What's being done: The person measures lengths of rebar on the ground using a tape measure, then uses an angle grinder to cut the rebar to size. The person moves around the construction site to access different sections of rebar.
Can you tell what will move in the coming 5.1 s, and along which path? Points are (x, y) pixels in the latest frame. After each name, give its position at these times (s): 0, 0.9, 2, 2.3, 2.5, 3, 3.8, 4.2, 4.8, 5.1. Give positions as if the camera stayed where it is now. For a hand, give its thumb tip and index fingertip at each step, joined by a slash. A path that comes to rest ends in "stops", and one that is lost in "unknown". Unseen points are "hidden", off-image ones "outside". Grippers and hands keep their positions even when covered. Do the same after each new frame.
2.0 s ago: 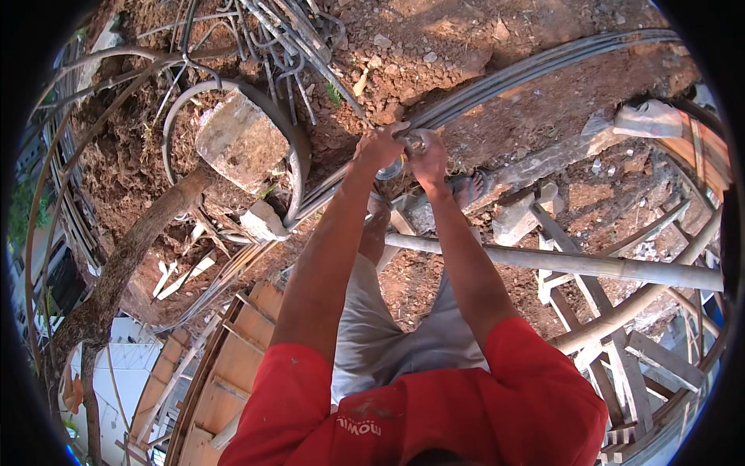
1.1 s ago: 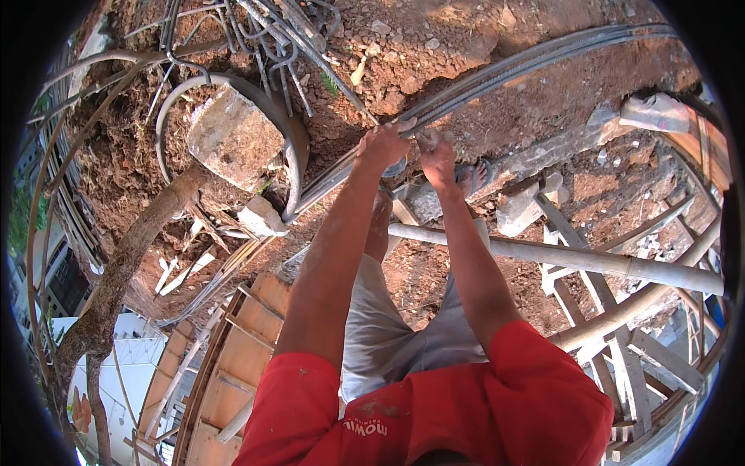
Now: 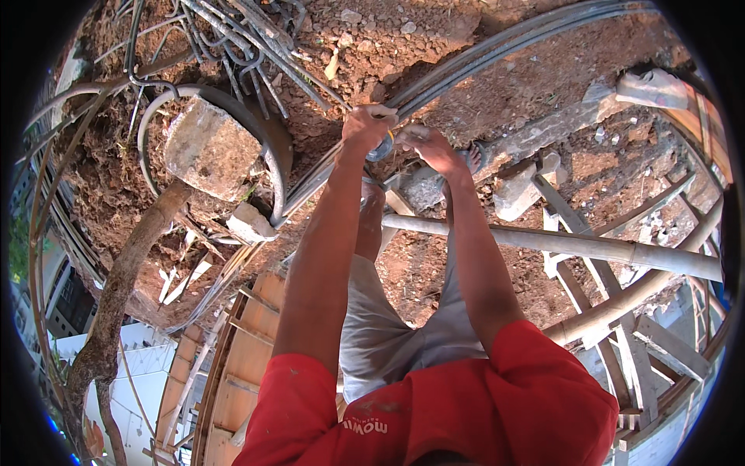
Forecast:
yellow and black tape measure: (380, 148) (375, 147) (583, 243) (598, 273) (606, 275) (677, 301) hidden hidden hidden hidden
left hand: (398, 119)/(393, 114) (395, 119)/(388, 113) (594, 226)/(575, 202) (610, 270)/(605, 243) (622, 268)/(622, 246) unknown
right hand: (404, 136)/(399, 136) (413, 123)/(405, 130) (603, 228)/(579, 224) (611, 257)/(593, 248) (617, 254)/(596, 242) (663, 246)/(650, 244) unknown

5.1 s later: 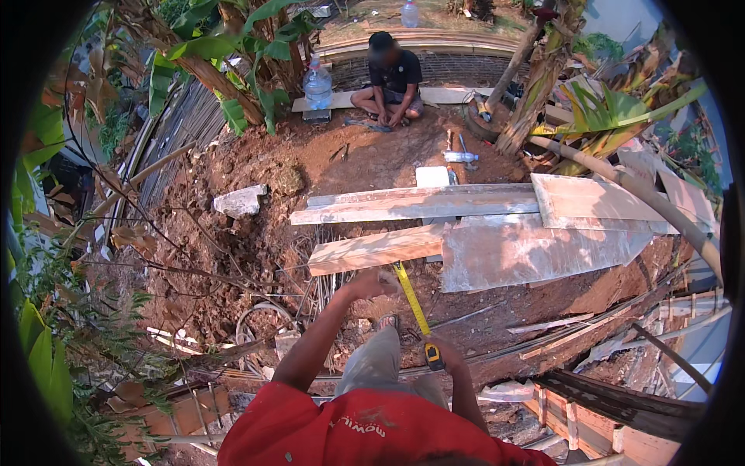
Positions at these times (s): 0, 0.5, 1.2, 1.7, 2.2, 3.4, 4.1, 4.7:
yellow and black tape measure: (432, 354) (453, 354) (431, 327) (436, 343) (446, 342) (460, 359) (463, 340) (460, 344)
left hand: (394, 288)/(390, 288) (299, 264)/(301, 265) (290, 285)/(293, 285) (304, 281)/(306, 282) (311, 253)/(311, 256) (482, 143)/(478, 146) (442, 168)/(439, 172) (454, 167)/(453, 170)
right hand: (427, 342)/(425, 347) (452, 340)/(449, 346) (436, 311)/(431, 314) (441, 328)/(436, 329) (449, 325)/(443, 332) (467, 343)/(459, 346) (470, 324)/(462, 328) (469, 331)/(459, 334)

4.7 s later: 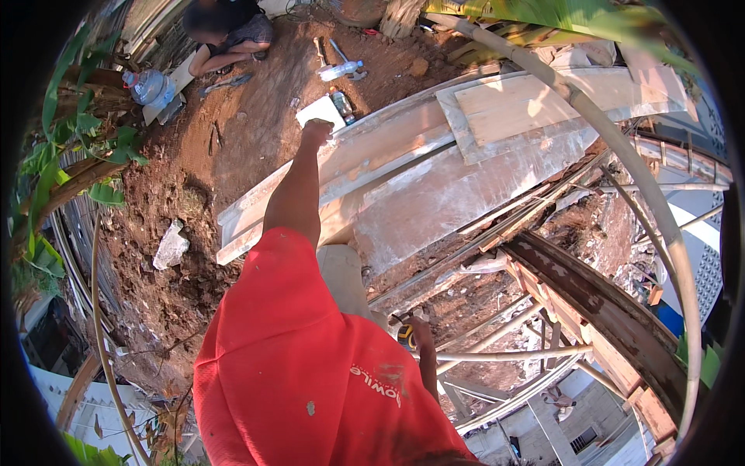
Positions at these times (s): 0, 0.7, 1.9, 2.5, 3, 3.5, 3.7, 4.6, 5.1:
yellow and black tape measure: (406, 336) (407, 339) (429, 333) (433, 427) (420, 449) (423, 453) outside outside (403, 463)
yellow and grey corded angle grinder: outside outside (356, 124) (436, 288) (425, 343) (410, 316) (367, 337) outside (382, 449)
left hand: (330, 124)/(331, 126) (260, 69)/(254, 78) (397, 265)/(403, 227) (436, 410)/(466, 395) (429, 435)/(461, 438) (441, 366)/(460, 362) (412, 334)/(416, 329) (381, 222)/(377, 216) (413, 245)/(404, 235)
right hand: (410, 322)/(403, 324) (409, 322)/(405, 324) (440, 326)/(441, 308) (455, 433)/(460, 407) (443, 453)/(450, 436) (442, 452)/(453, 440) outside/(446, 459) outside outside

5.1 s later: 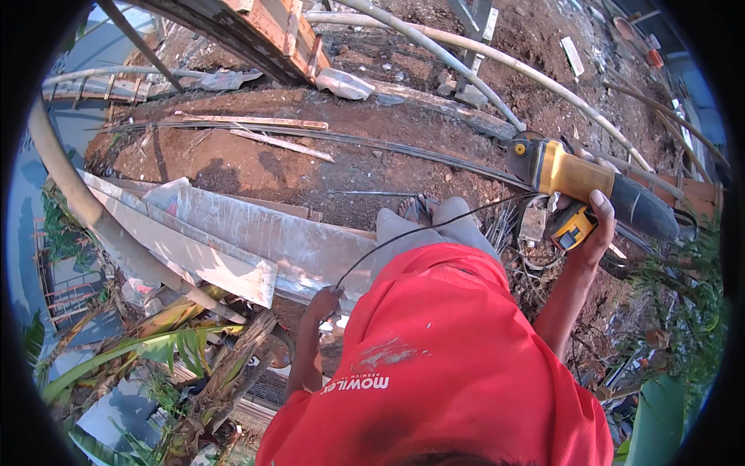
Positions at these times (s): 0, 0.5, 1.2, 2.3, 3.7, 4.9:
yellow and black tape measure: (572, 227) (532, 241) (559, 256) (559, 253) (541, 238) (538, 148)
yellow and grey corded angle grinder: (585, 184) (537, 197) (566, 219) (581, 228) (559, 230) (554, 146)
left hand: (341, 295)/(342, 301) (353, 227)/(345, 217) (539, 185)/(542, 166) (415, 147)/(415, 146) (547, 144)/(538, 141) (544, 110)/(541, 114)
right hand: (595, 189)/(590, 154) (575, 204)/(547, 165) (604, 231)/(572, 182) (597, 247)/(586, 215) (568, 230)/(563, 221) (549, 139)/(557, 145)

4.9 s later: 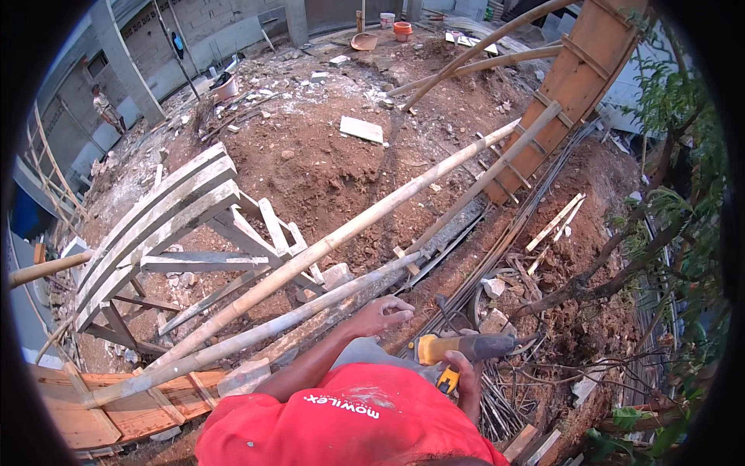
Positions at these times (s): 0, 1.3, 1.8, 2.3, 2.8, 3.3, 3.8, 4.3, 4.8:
yellow and black tape measure: (448, 380) (428, 384) (430, 363) (444, 353) (490, 307) (514, 277) (514, 213) (500, 143) (486, 131)
yellow and grey corded angle grinder: (461, 347) (453, 361) (459, 341) (466, 334) (506, 289) (529, 262) (521, 199) (501, 130) (478, 119)
left hand: (410, 315)/(410, 310) (333, 235)/(334, 233) (313, 242)/(312, 242) (354, 205)/(352, 209) (374, 198)/(365, 204) (390, 168)/(381, 177) (394, 175)/(381, 186) (391, 178)/(377, 190) (399, 173)/(386, 185)
right hand: (449, 355)/(461, 333) (446, 361)/(456, 349) (451, 337)/(453, 330) (460, 328)/(464, 328) (502, 282)/(504, 285) (527, 255)/(525, 255) (518, 195)/(516, 196) (496, 129)/(496, 129) (476, 117)/(473, 118)

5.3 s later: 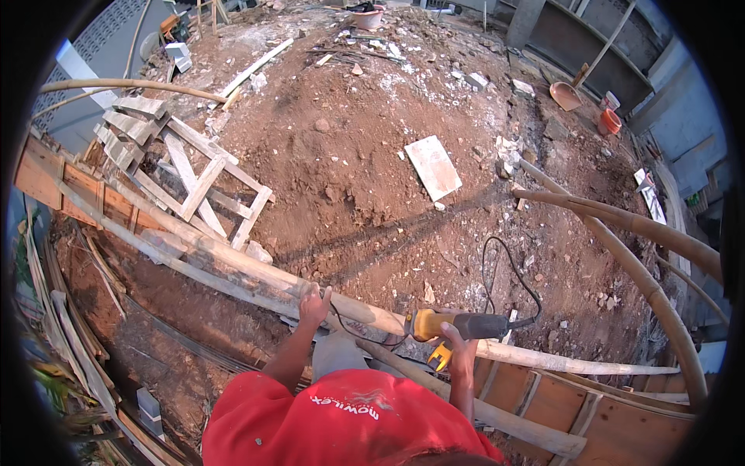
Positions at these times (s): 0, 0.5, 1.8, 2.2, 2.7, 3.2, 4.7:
yellow and black tape measure: (440, 356) (456, 340) (372, 372) (382, 371) (436, 369) (445, 367) (443, 376)
yellow and grey corded angle grinder: (459, 325) (468, 309) (388, 334) (387, 330) (438, 334) (441, 338) (447, 343)
left hand: (331, 290)/(315, 286) (343, 310)/(324, 298) (344, 307)/(333, 293) (286, 324)/(279, 323) (312, 399)/(303, 397) (362, 355)/(372, 369) (409, 358)/(416, 343)
right hand: (445, 325)/(454, 315) (459, 309)/(461, 300) (368, 338)/(377, 333) (368, 339)/(376, 326) (426, 342)/(431, 324) (438, 342)/(433, 328) (459, 341)/(436, 332)

